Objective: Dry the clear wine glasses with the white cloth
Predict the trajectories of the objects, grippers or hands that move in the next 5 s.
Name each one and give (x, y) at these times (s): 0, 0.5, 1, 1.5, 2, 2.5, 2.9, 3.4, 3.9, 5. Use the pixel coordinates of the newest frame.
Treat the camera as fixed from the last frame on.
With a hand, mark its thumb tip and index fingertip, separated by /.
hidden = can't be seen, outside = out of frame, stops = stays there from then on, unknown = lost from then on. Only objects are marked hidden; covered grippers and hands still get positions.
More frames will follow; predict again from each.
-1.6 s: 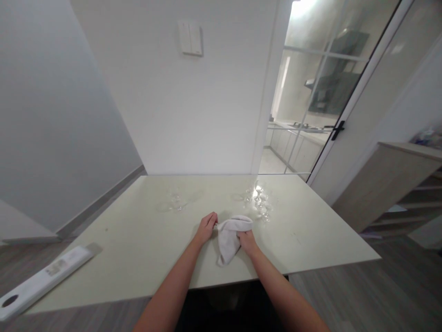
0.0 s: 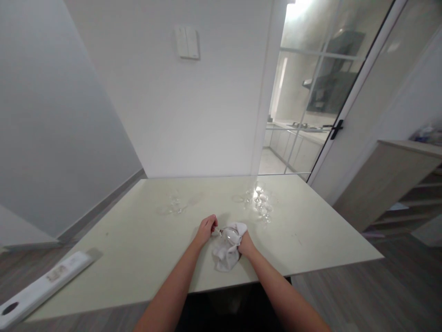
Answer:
white cloth: (228, 250) (228, 251) (233, 254) (233, 255) (234, 255) (234, 242) (240, 241) (228, 250) stops
clear wine glass: (227, 235) (230, 235) (230, 235) (230, 234) (230, 235) (236, 226) (231, 231) (225, 223) stops
left hand: (216, 216)/(217, 227) (217, 216)/(219, 226) (217, 219)/(217, 225) (217, 219)/(218, 225) (216, 220)/(216, 224) (229, 223)/(228, 224) (224, 220)/(226, 215) (223, 222)/(225, 213) (224, 223)/(223, 212) (225, 225)/(226, 213)
right hand: (229, 239)/(226, 233) (231, 240)/(229, 233) (230, 240)/(229, 231) (231, 240)/(231, 230) (230, 242)/(230, 230) (232, 230)/(231, 227) (241, 226)/(238, 225) (229, 236)/(225, 230) stops

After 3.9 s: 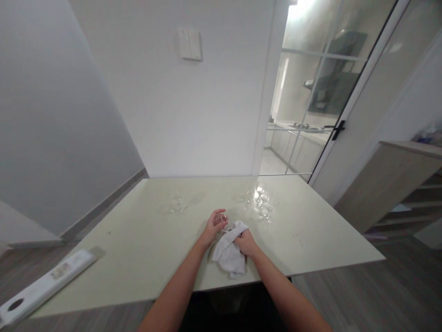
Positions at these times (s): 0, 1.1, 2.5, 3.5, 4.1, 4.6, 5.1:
clear wine glass: (224, 221) (226, 222) (224, 219) (217, 212) (246, 199) (248, 201) (250, 201)
left hand: (226, 223)/(224, 212) (226, 225)/(227, 213) (223, 226)/(222, 209) (221, 213)/(214, 202) (254, 202)/(245, 195) (257, 203)/(246, 197) (253, 204)/(247, 197)
right hand: (231, 237)/(227, 230) (231, 237)/(227, 229) (235, 227)/(231, 223) (228, 238)/(225, 236) stops

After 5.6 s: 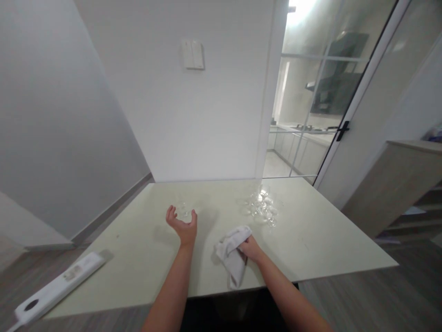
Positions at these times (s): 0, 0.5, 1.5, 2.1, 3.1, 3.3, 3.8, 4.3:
white cloth: (233, 255) (235, 253) (239, 247) (235, 251) (234, 250) (235, 247) (239, 250) (240, 252)
clear wine glass: (182, 208) (183, 211) (225, 225) (231, 229) (234, 234) (234, 235) (235, 242) (235, 242)
left hand: (194, 212)/(174, 208) (194, 210)/(177, 205) (224, 229)/(226, 222) (219, 225)/(220, 219) (221, 230)/(222, 232) stops
right hand: (236, 242)/(231, 237) (239, 238)/(235, 233) (244, 228)/(245, 221) (236, 237)/(238, 226) (244, 228)/(240, 226) (246, 227)/(242, 225) (237, 236)/(238, 225) (238, 237)/(235, 235)

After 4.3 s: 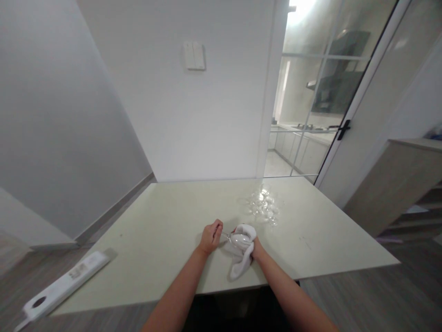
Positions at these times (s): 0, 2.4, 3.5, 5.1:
white cloth: (242, 251) (245, 241) (242, 253) (238, 242)
clear wine glass: (237, 241) (241, 236) (237, 223) (224, 214)
left hand: (221, 227)/(222, 231) (246, 243)/(247, 236) (236, 221)/(240, 216) (215, 211)/(220, 209)
right hand: (239, 235)/(236, 234) (245, 225)/(239, 222) (233, 240)/(229, 239) (247, 223)/(242, 219)

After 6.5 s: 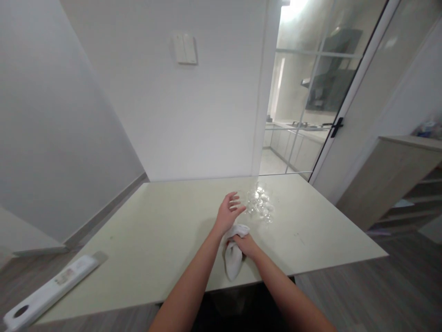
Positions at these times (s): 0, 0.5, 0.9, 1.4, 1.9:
white cloth: (234, 251) (235, 261) stops
clear wine glass: (237, 202) (255, 210) stops
left hand: (244, 209)/(236, 195) (265, 217)/(253, 206) (259, 219)/(252, 207) (256, 215)/(252, 207) (258, 215)/(253, 205)

